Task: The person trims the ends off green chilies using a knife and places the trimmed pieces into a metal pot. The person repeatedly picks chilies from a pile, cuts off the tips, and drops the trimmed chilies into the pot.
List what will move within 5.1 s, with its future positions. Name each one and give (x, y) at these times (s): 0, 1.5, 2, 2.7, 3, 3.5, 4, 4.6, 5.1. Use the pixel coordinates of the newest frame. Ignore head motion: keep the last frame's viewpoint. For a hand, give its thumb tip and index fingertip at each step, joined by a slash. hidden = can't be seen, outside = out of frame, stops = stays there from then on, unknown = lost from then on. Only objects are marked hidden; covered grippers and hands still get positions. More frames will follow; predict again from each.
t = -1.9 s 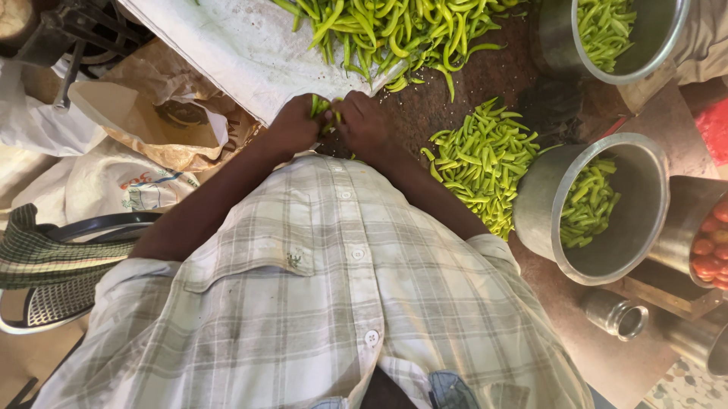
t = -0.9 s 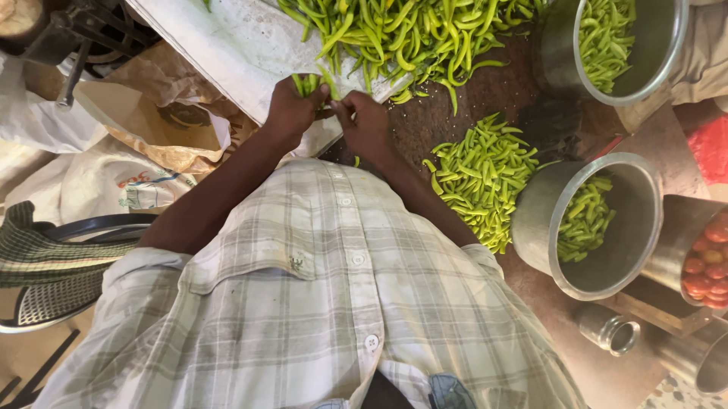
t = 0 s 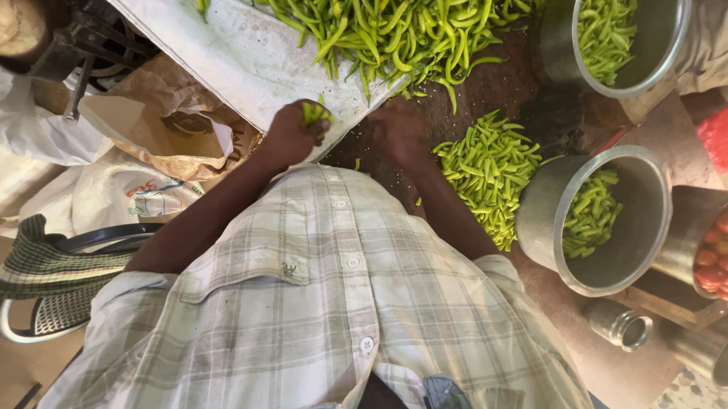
bunch of green chilies: (315, 114) (331, 125) (309, 117) (321, 109) (338, 122) (348, 123) (314, 114) (321, 109) (333, 111)
left hand: (328, 123)/(326, 123) (348, 129)/(352, 130) (322, 117)/(327, 114) (342, 114)/(341, 106) (353, 123)/(358, 126) (353, 136)/(355, 128) (324, 112)/(330, 108) (340, 109)/(340, 106) (352, 114)/(357, 111)
right hand: (372, 123)/(365, 112) (361, 118)/(358, 115) (413, 153)/(421, 141) (361, 113)/(362, 108) (367, 112)/(365, 112) (365, 132)/(373, 126) (410, 95)/(410, 76) (349, 116)/(359, 121) (364, 108)/(360, 99)

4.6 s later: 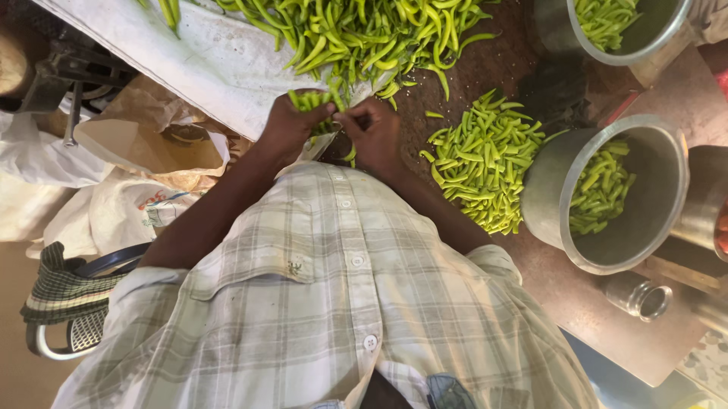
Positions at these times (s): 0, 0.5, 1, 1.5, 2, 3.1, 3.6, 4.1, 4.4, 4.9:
bunch of green chilies: (312, 109) (322, 113) (340, 124) (285, 103) (327, 128) (258, 115) (323, 125) (323, 124) (303, 120) (303, 132)
curved green chili: (477, 38) (477, 38) (477, 38) (477, 38) (477, 38) (477, 38) (477, 38) (477, 38) (477, 38) (505, 37)
left hand: (331, 107)/(330, 103) (341, 114)/(347, 110) (348, 139)/(344, 122) (288, 91)/(296, 88) (342, 127)/(347, 116) (277, 106)/(275, 100) (340, 120)/(346, 118) (344, 127)/(346, 129) (317, 106)/(320, 112) (317, 124)/(317, 130)
right hand: (341, 113)/(352, 117) (355, 104)/(350, 95) (358, 125)/(361, 119) (347, 138)/(364, 135) (363, 107)/(361, 113) (388, 45)/(393, 35) (349, 109)/(355, 111) (351, 123)/(355, 119) (384, 106)/(379, 93) (489, 22)/(490, 32)

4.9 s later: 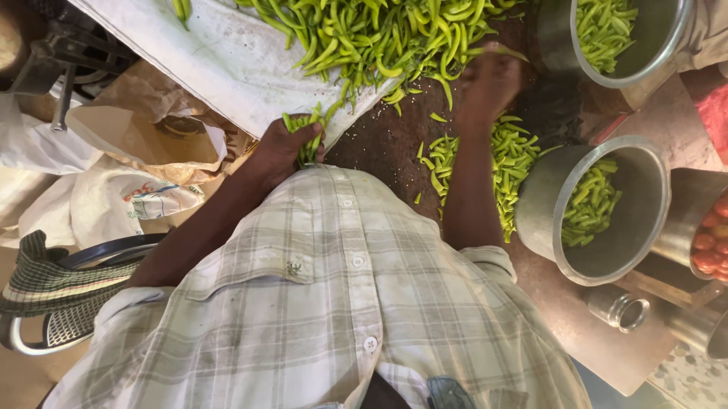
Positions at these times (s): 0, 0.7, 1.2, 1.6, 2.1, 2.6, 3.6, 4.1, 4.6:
bunch of green chilies: (305, 132) (289, 114) (320, 111) (328, 128) (302, 129) (279, 128) (282, 132) (285, 128) (309, 108)
curved green chili: (507, 52) (513, 70) stops
left hand: (319, 124)/(319, 130) (309, 110)/(306, 107) (341, 116)/(342, 105) (345, 133)/(347, 129) (312, 120)/(316, 109) (290, 118)/(292, 107) (294, 120)/(297, 110) (294, 118)/(297, 105) (327, 106)/(325, 93)
right hand: (492, 37)/(492, 47) (362, 68)/(368, 69) (362, 107)/(357, 103) (358, 131)/(360, 123) (369, 33)/outside unknown

